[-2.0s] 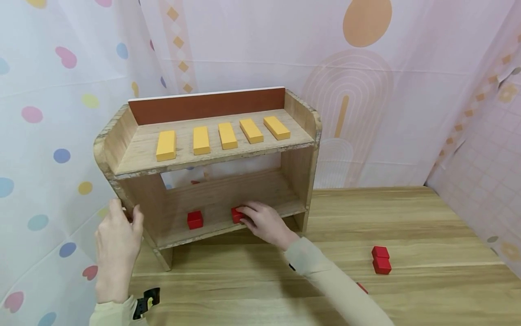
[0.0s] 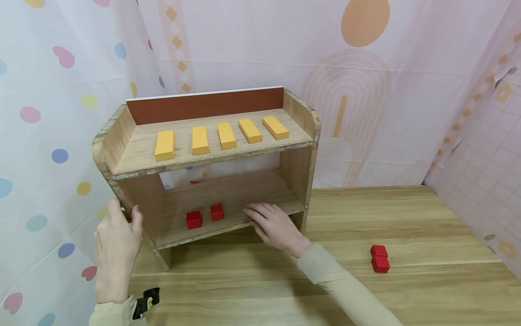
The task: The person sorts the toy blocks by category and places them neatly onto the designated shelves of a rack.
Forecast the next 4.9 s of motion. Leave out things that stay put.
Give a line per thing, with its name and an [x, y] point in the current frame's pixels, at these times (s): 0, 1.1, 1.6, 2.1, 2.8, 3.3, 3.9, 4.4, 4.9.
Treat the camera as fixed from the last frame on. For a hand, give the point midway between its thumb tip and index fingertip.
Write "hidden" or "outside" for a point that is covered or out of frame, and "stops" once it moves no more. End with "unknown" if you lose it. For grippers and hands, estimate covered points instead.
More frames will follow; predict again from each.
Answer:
red cube block: [379, 251] [379, 251] [379, 251] [379, 251] [376, 246] [373, 242] [365, 234] [354, 226] [340, 220]
right hand: [237, 216] [316, 212] [346, 220] [360, 239] [360, 243] [356, 238] [350, 230] [338, 223] [324, 218]

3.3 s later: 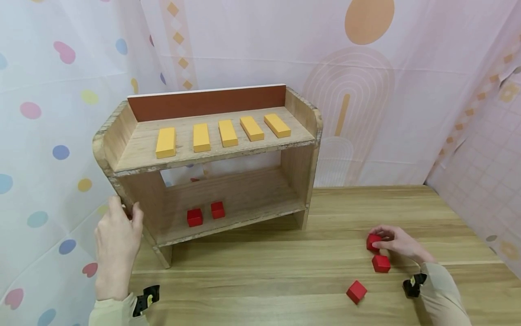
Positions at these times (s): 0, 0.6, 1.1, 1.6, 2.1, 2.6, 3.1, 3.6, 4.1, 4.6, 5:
red cube block: [374, 242] [366, 234] [355, 225] [341, 219] [321, 215] [297, 214] [275, 214] [256, 212] [253, 211] [244, 209] [239, 206]
right hand: [357, 238] [351, 229] [339, 222] [325, 217] [306, 212] [280, 214] [259, 214] [240, 211] [243, 214] [235, 216] [229, 215]

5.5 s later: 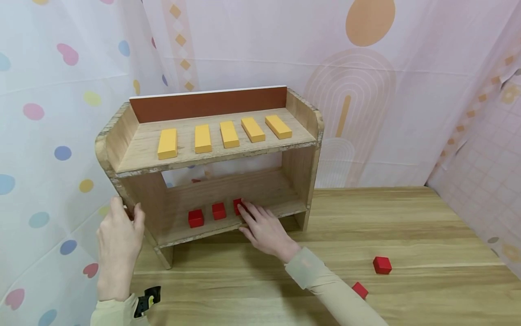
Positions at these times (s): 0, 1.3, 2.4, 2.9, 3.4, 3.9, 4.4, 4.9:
red cube block: [360, 290] [360, 290] [358, 294] [346, 280] [342, 276] [334, 265] [325, 254] [318, 247]
right hand: [228, 216] [273, 233] [338, 281] [331, 276] [331, 276] [321, 264] [312, 253] [305, 245]

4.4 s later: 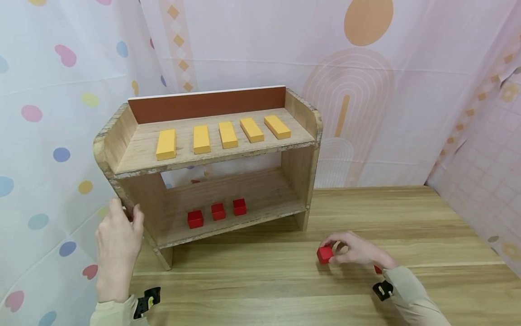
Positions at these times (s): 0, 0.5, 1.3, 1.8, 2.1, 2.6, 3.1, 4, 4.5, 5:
red cube block: [325, 254] [317, 247] [296, 226] [280, 215] [272, 211] [265, 210] [263, 208] [259, 201] stops
right hand: [312, 253] [305, 245] [284, 227] [268, 215] [260, 211] [253, 209] [251, 217] [250, 213] [256, 215] [286, 214]

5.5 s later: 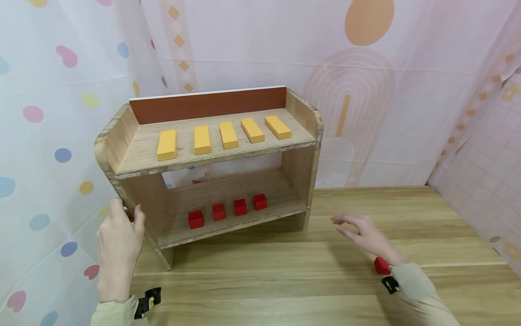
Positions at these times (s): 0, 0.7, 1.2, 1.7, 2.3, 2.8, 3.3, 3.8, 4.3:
red cube block: [382, 265] [382, 265] [382, 264] [374, 263] [360, 250] [348, 239] [331, 229] [313, 219] [295, 213]
right hand: [321, 223] [360, 258] [365, 262] [358, 259] [345, 248] [331, 239] [316, 228] [298, 219] [281, 213]

